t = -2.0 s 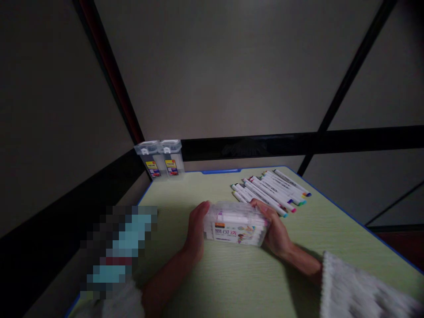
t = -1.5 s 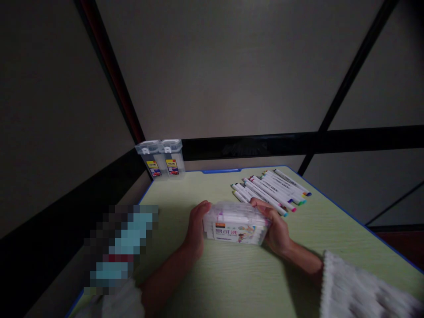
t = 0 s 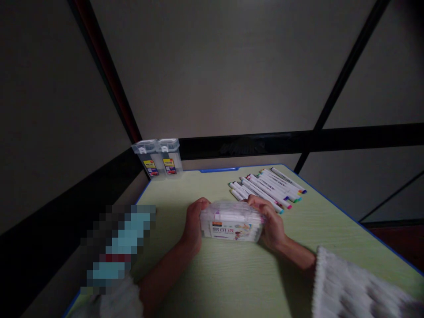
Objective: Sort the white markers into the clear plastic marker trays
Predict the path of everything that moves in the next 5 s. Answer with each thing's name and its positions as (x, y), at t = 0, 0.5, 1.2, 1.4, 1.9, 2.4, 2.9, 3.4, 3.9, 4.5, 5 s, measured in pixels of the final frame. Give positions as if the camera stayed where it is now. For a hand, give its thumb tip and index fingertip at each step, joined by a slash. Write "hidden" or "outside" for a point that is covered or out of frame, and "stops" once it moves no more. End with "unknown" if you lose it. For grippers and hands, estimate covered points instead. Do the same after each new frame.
flat clear case of markers: (232, 222) (233, 222) (230, 218) (230, 218) (225, 214) (216, 211) (214, 212) (213, 212) (213, 213) (213, 212) (211, 209)
left hand: (207, 203)/(205, 212) (205, 202)/(207, 209) (214, 203)/(213, 208) (219, 206)/(216, 206) (213, 201)/(211, 204) (203, 197)/(201, 197) (200, 199)/(195, 193) (198, 201)/(196, 194) (201, 203)/(203, 197) (231, 227)/(234, 215) (230, 225)/(231, 211)
right hand: (254, 211)/(252, 215) (254, 208)/(251, 213) (257, 196)/(247, 201) (258, 193)/(245, 197) (251, 195)/(239, 194) (234, 213)/(234, 194) (230, 220)/(230, 196) (229, 226)/(226, 199) stops

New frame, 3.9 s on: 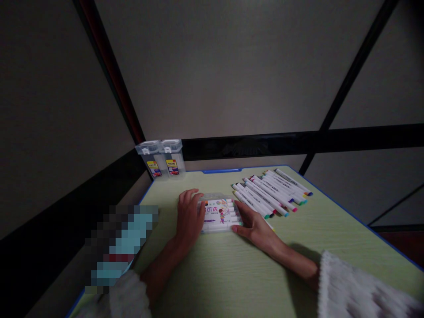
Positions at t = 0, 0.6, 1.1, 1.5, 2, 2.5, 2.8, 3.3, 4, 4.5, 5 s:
flat clear case of markers: (216, 215) (216, 213) (214, 211) (203, 204) (192, 197) (177, 195) (173, 194) (164, 194) (158, 195) stops
left hand: (204, 204)/(206, 198) (235, 229)/(238, 216) (234, 227)/(234, 213) (221, 216)/(222, 204) (207, 208)/(207, 195) (195, 202)/(193, 191) (192, 200)/(187, 190) (184, 197)/(180, 191) (180, 196)/(175, 190) (170, 182)/(168, 182) (155, 160)/(145, 143)
right hand: (232, 228)/(230, 201) (231, 228)/(230, 202) (231, 227)/(230, 202) (232, 228)/(230, 205) (233, 229)/(229, 207) (232, 230)/(229, 208) (232, 231)/(228, 209) (232, 232)/(227, 210) (232, 233)/(226, 211) stops

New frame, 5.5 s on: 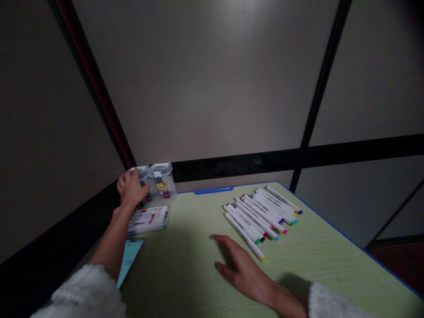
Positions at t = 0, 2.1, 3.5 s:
tall clear plastic marker box: (142, 184) (197, 235) (203, 240)
left hand: (149, 182)/(138, 170) (196, 260)/(178, 239) (208, 267)/(201, 264)
right hand: (222, 267)/(213, 239) (217, 263)/(216, 231) (232, 274)/(212, 235)

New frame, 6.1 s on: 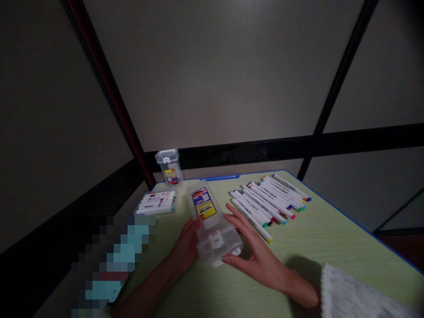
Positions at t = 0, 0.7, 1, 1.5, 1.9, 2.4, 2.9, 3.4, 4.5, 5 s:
tall clear plastic marker box: (211, 221) (217, 227) (221, 229) (220, 230) (219, 229) (218, 228) (221, 230) (221, 231) (215, 225) (208, 219)
left hand: (203, 219)/(210, 214) (212, 223)/(215, 217) (216, 226)/(218, 220) stops
right hand: (225, 258)/(224, 217) (226, 271)/(221, 244) (229, 272)/(222, 252) (229, 264)/(225, 252) (230, 260)/(222, 249) (229, 255)/(221, 252) (234, 248)/(225, 254) (232, 228)/(232, 212) (233, 245)/(223, 213) (232, 263)/(220, 212)

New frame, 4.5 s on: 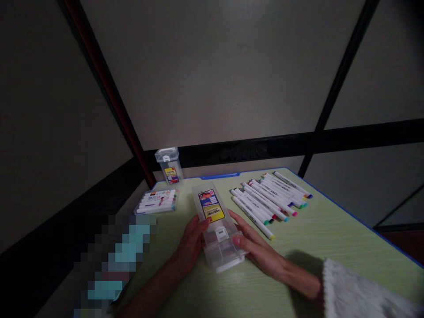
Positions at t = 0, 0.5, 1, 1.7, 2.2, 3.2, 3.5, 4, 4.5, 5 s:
tall clear plastic marker box: (216, 223) (209, 217) (204, 214) stops
left hand: (209, 218)/(213, 214) (202, 213)/(211, 212) (196, 209)/(209, 210) (197, 208)/(210, 212) (196, 209)/(211, 211) (194, 208)/(209, 211) (193, 207)/(209, 212) (193, 208)/(208, 212) (194, 209)/(207, 209) (194, 209)/(207, 208)
right hand: (235, 242)/(224, 211) (234, 261)/(221, 210) (230, 271)/(221, 217) (229, 273)/(223, 220) (230, 276)/(223, 221) (227, 283)/(221, 221) (228, 289)/(221, 221) (228, 293)/(221, 220) (228, 286)/(222, 219) (225, 285)/(222, 219)

